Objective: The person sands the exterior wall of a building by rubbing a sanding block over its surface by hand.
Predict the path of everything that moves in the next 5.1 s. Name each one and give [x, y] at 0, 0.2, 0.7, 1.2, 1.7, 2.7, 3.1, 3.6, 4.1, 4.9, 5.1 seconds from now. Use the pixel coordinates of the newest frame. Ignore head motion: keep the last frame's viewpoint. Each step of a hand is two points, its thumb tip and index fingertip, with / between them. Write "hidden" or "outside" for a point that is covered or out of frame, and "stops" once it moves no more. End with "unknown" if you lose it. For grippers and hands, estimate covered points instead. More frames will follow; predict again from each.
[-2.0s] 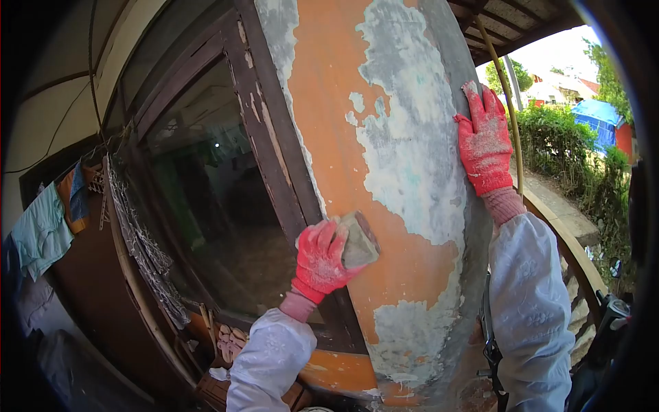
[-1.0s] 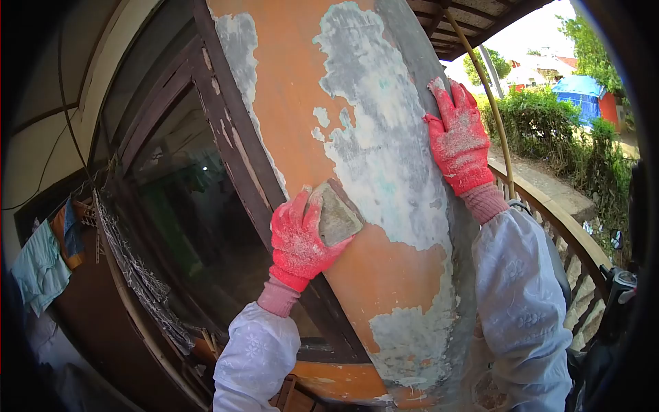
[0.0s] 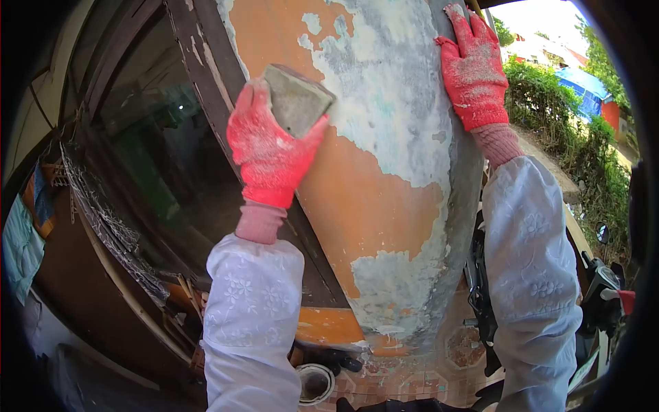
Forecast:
gray-green sanding block: [297, 101] [340, 262] [350, 207] [351, 147] [320, 97] [381, 252] [398, 211] [421, 172] [411, 247] [371, 95] [366, 159]
left hand: [323, 120]/[265, 79] [353, 279]/[351, 259] [366, 226]/[346, 192] [371, 168]/[325, 129] [354, 126]/[302, 83] [387, 265]/[400, 248] [403, 236]/[413, 204] [428, 197]/[430, 160] [428, 276]/[437, 254] [310, 168]/[293, 132] [270, 154]/[233, 116]
right hand: [448, 43]/[455, 10] [443, 36]/[448, 6] [445, 35]/[450, 5] [444, 36]/[450, 6] [452, 46]/[460, 13] [449, 44]/[460, 14] [450, 43]/[460, 12] [440, 41]/[459, 9] [423, 266]/[430, 227] [335, 124]/[352, 59] [336, 187]/[337, 134]

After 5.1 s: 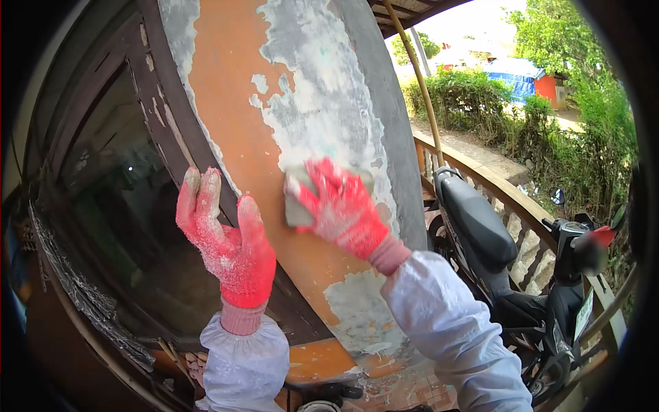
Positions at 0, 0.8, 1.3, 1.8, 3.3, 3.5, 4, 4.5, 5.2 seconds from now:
gray-green sanding block: [319, 196] [383, 207] [408, 195] outside [390, 98] [413, 217] [393, 88] [386, 66] [379, 58]
left hand: [244, 203]/[212, 174] [284, 120]/[262, 94] [282, 123]/[259, 97] [280, 126]/[260, 100] [278, 124]/[268, 99] [279, 123]/[267, 100] unknown
right hand: [298, 225]/[292, 179] [381, 234]/[377, 197] [395, 214]/[413, 177] outside [364, 109]/[402, 67] [394, 232]/[424, 204] [365, 95]/[408, 56] [358, 71]/[402, 38] [354, 64]/[396, 27]

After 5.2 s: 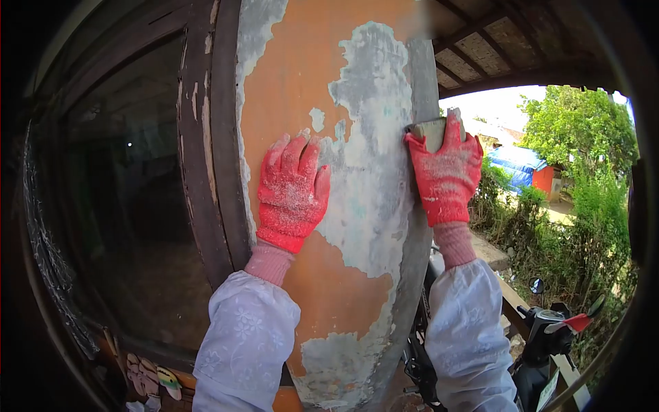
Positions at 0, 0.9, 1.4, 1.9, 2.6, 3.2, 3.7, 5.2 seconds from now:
gray-green sanding block: [432, 137] [435, 68] [416, 32] [411, 213] [412, 290] [425, 254] [427, 210] [425, 220]
right hand: [409, 135]/[456, 112] [414, 63]/[457, 48] [395, 27]/[438, 13] [384, 225]/[424, 187] [387, 296]/[425, 276] [399, 258]/[443, 236] [399, 218]/[442, 193] [400, 222]/[447, 197]

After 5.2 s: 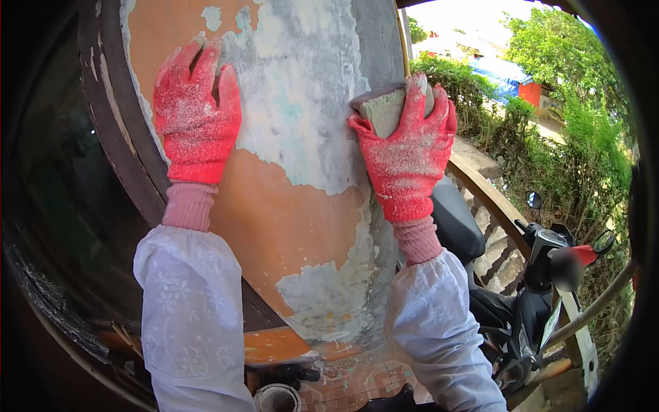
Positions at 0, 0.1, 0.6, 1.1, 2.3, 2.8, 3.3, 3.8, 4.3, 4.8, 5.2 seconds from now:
gray-green sanding block: [390, 111] [389, 165] [392, 123] [377, 254] [383, 254] [393, 45] [393, 96] [370, 215] [371, 232] [381, 162] [385, 115]
right hand: [356, 119]/[416, 79] [355, 173]/[406, 139] [359, 132]/[416, 92] [355, 263]/[386, 243] [361, 263]/[396, 240] [356, 55]/[421, 14] [352, 105]/[418, 71] [347, 234]/[380, 200] [346, 247]/[382, 220] [346, 180]/[398, 142] [347, 132]/[405, 88]

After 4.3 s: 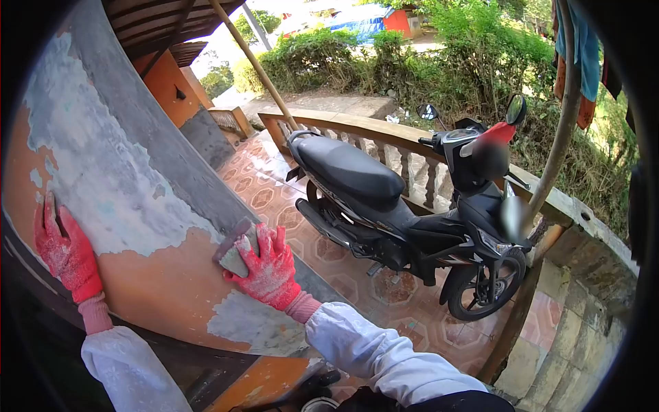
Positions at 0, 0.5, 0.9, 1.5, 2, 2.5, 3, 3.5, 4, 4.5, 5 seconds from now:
gray-green sanding block: [239, 250] [189, 198] [160, 163] [145, 162] [165, 159] [105, 78] hidden [263, 256] [198, 189] [191, 198] [236, 239]
left hand: [59, 208]/[47, 193] [59, 207]/[47, 192] [60, 207]/[47, 191] [64, 212]/[57, 225] [62, 214]/[56, 228] [60, 215]/[56, 227] [61, 214]/[56, 226] [60, 211]/[57, 223] [63, 210]/[58, 221] [63, 208]/[58, 217] [63, 207]/[57, 215]
right hand: [230, 274]/[237, 237] [175, 229]/[189, 173] [147, 195]/[159, 131] [138, 193]/[141, 130] [154, 195]/[160, 132] [94, 113]/[104, 43] unknown

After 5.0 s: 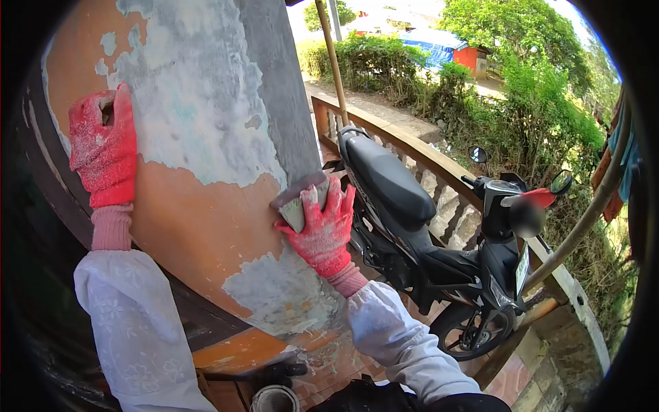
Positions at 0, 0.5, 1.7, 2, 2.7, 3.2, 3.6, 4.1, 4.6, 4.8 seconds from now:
gray-green sanding block: [302, 203] [316, 242] [318, 224] [293, 111] [299, 133] [303, 112] [331, 248] [326, 191] [301, 130] [307, 158]
right hand: [281, 225]/[300, 190] [297, 259]/[317, 234] [298, 244]/[329, 206] [258, 144]/[313, 89] [265, 160]/[310, 114] [269, 140]/[311, 89] [311, 263]/[331, 243] [298, 213]/[325, 183] [273, 163]/[305, 113] [278, 187]/[307, 147]

